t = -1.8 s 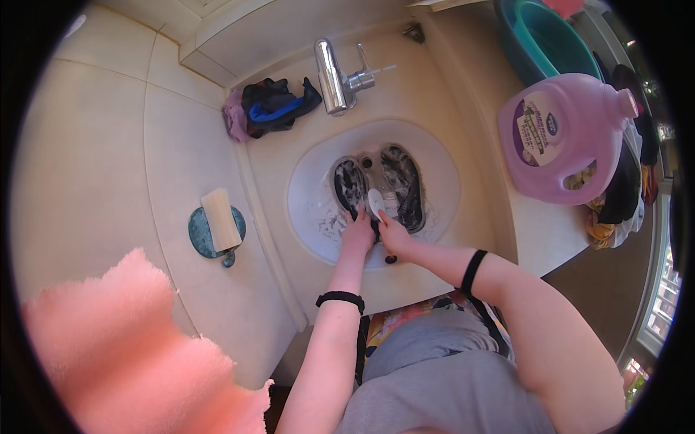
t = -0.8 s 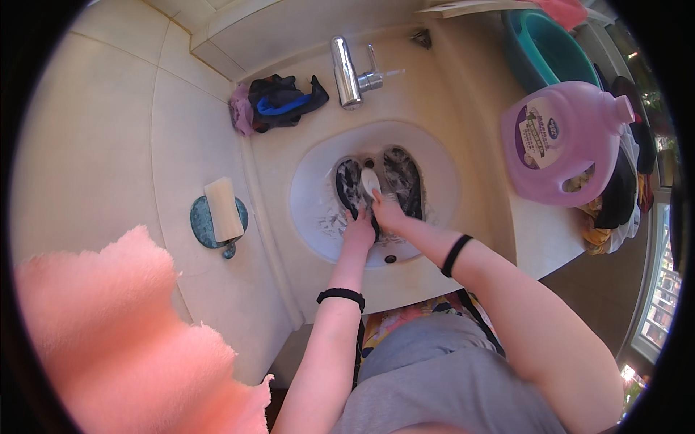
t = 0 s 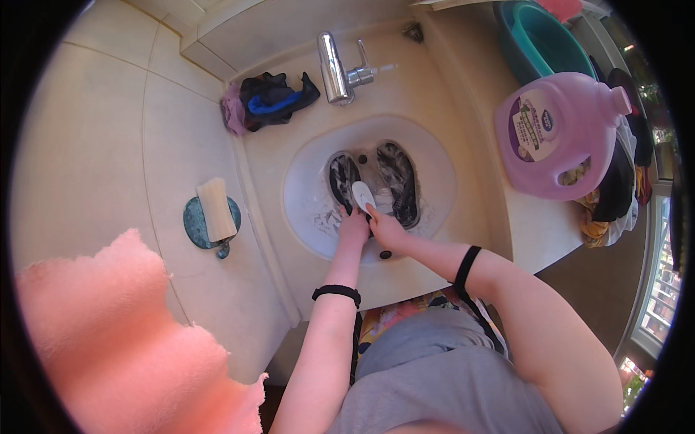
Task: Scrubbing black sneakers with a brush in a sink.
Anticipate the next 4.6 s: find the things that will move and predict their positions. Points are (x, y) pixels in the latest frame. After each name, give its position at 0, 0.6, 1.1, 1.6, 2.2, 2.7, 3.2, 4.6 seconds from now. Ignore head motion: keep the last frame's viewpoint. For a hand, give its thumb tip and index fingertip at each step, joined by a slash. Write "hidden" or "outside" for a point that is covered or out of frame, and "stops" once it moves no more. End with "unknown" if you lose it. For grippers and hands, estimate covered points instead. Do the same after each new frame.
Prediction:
white scrub brush: (363, 196) (355, 168) (360, 162) (369, 168) (382, 196) (369, 159) (362, 165) (381, 186)
black sneaker: (346, 189) (357, 190) (363, 192) (366, 194) (364, 191) (364, 195) stops
left hand: (367, 223)/(368, 207) (370, 214)/(373, 197) (377, 220)/(375, 205) (379, 220)/(377, 205) (380, 218)/(371, 202) (376, 223)/(378, 202) stops
right hand: (372, 215)/(367, 202) (371, 186)/(361, 174) (376, 176)/(366, 166) (382, 182)/(374, 169) (390, 212)/(387, 198) (373, 174)/(371, 163) (372, 180)/(368, 169) (386, 204)/(383, 191)

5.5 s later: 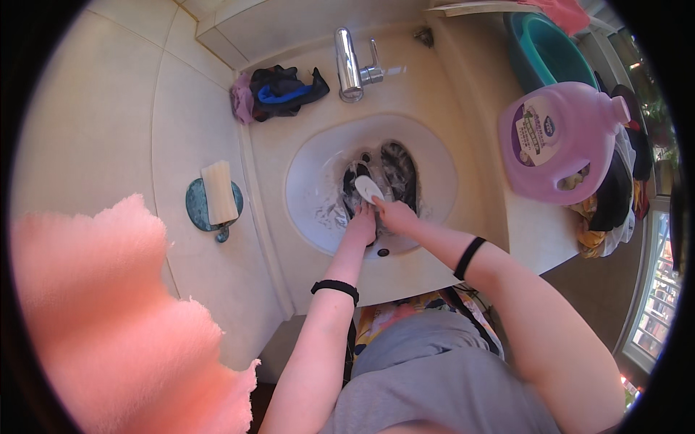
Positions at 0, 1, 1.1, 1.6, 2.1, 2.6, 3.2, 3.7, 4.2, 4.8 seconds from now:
white scrub brush: (369, 190) (360, 200) (363, 169) (371, 165) (365, 178) (365, 198) (364, 190) (365, 169) (372, 170) (379, 194)
left hand: (368, 222)/(370, 199) (387, 239)/(372, 209) (391, 238)/(376, 204) (394, 235)/(380, 203) (392, 237)/(378, 203) stops
right hand: (383, 205)/(374, 192) (383, 210)/(368, 203) (381, 187)/(367, 179) (387, 179)/(376, 168) (377, 195)/(366, 184) (385, 212)/(373, 204) (385, 200)/(372, 192) (383, 182)/(373, 171) (385, 185)/(376, 173) (396, 207)/(384, 196)

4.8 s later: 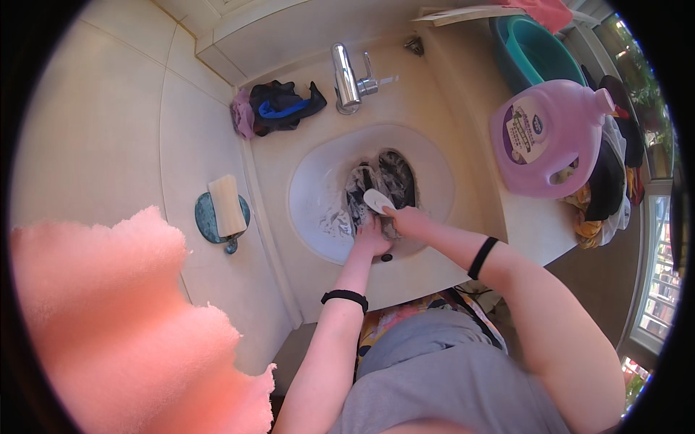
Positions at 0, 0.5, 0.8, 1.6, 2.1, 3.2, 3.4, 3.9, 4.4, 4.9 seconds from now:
white scrub brush: (378, 202) (377, 202) (394, 192) (361, 224) (367, 208) (371, 205) (375, 203) (389, 176) (402, 179) (390, 166)
black sneaker: (363, 202) (362, 198) (366, 199) (354, 192) (360, 187) (364, 189) (367, 190) (371, 199) (371, 199) (354, 204)
left hand: (390, 239)/(375, 212) (391, 239)/(377, 209) (376, 244)/(367, 212) (343, 204)/(346, 203) (349, 195)/(352, 198) (354, 199)/(356, 202) (355, 200)/(357, 200) (359, 196)/(362, 196) (368, 178)/(365, 179) (367, 169)/(371, 168)
right hand: (396, 213)/(384, 203) (393, 213)/(381, 200) (408, 208)/(400, 194) (378, 242)/(368, 227) (380, 222)/(372, 207) (384, 222)/(375, 209) (385, 219)/(377, 207) (404, 194)/(396, 180) (414, 198)/(408, 183) (399, 186)/(394, 171)

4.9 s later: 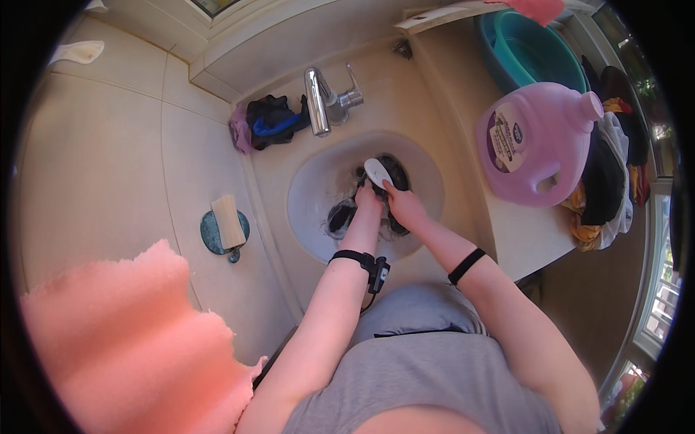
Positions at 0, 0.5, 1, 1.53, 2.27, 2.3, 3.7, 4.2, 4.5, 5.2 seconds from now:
white scrub brush: (378, 175) (365, 178) (364, 195) (376, 185) (369, 189) (371, 190) (364, 181) (362, 190) (362, 178) (370, 175)
black sneaker: (350, 210) (343, 225) (342, 226) (348, 216) (353, 218) (354, 218) (362, 217) (354, 218) (357, 215) (361, 214)
left hand: (360, 176)/(365, 174) (348, 194)/(356, 190) (353, 189)/(360, 187) (370, 195)/(356, 176) (375, 213)/(368, 192) (376, 213)/(368, 192) (376, 220)/(368, 192) (370, 226)/(363, 202) (380, 228)/(370, 201) (382, 234)/(369, 206)
right hand: (387, 193)/(382, 179) (370, 201)/(364, 191) (378, 206)/(372, 197) (387, 200)/(385, 188) (378, 206)/(374, 193) (380, 206)/(376, 194) (376, 197)/(370, 183) (374, 205)/(368, 194) (371, 191)/(366, 180) (382, 185)/(375, 175)

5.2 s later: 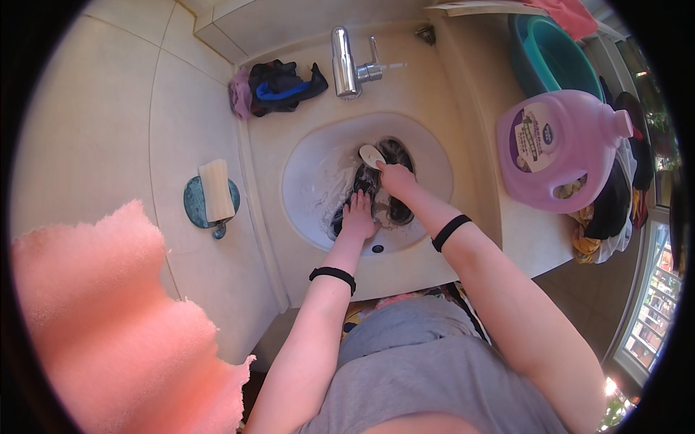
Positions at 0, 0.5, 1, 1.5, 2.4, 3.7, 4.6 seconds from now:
white scrub brush: (372, 157) (355, 181) (358, 183) (376, 162) (353, 194) (367, 170) (368, 174)
right hand: (383, 169)/(377, 158) (368, 198)/(361, 188) (375, 200)/(366, 187) (387, 175)/(381, 166) (368, 210)/(359, 198) (384, 183)/(375, 171) (381, 192)/(373, 180)

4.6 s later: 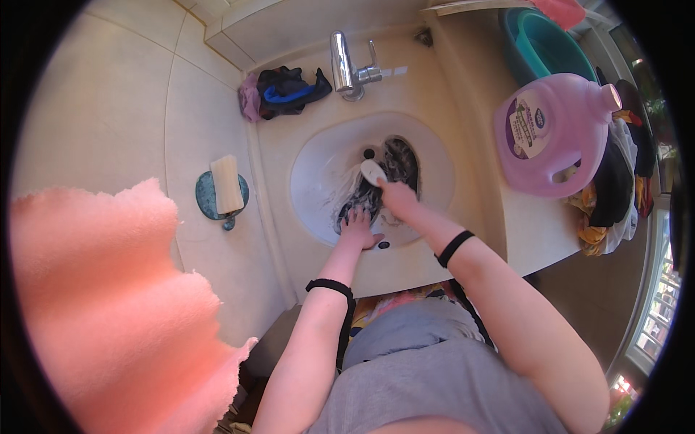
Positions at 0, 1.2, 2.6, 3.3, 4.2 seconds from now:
white scrub brush: (374, 174) (351, 186) (372, 181) (397, 186) (366, 206)
black sneaker: (361, 200) (353, 191) (355, 192) (350, 189) (343, 204)
left hand: (381, 236)/(365, 208) (359, 225)/(343, 203) (359, 230)/(349, 205) (366, 183)/(364, 179) (363, 227)/(363, 226)
right hand: (386, 191)/(378, 179) (366, 202)/(355, 192) (393, 193)/(381, 184) (412, 205)/(405, 189) (387, 211)/(377, 203)

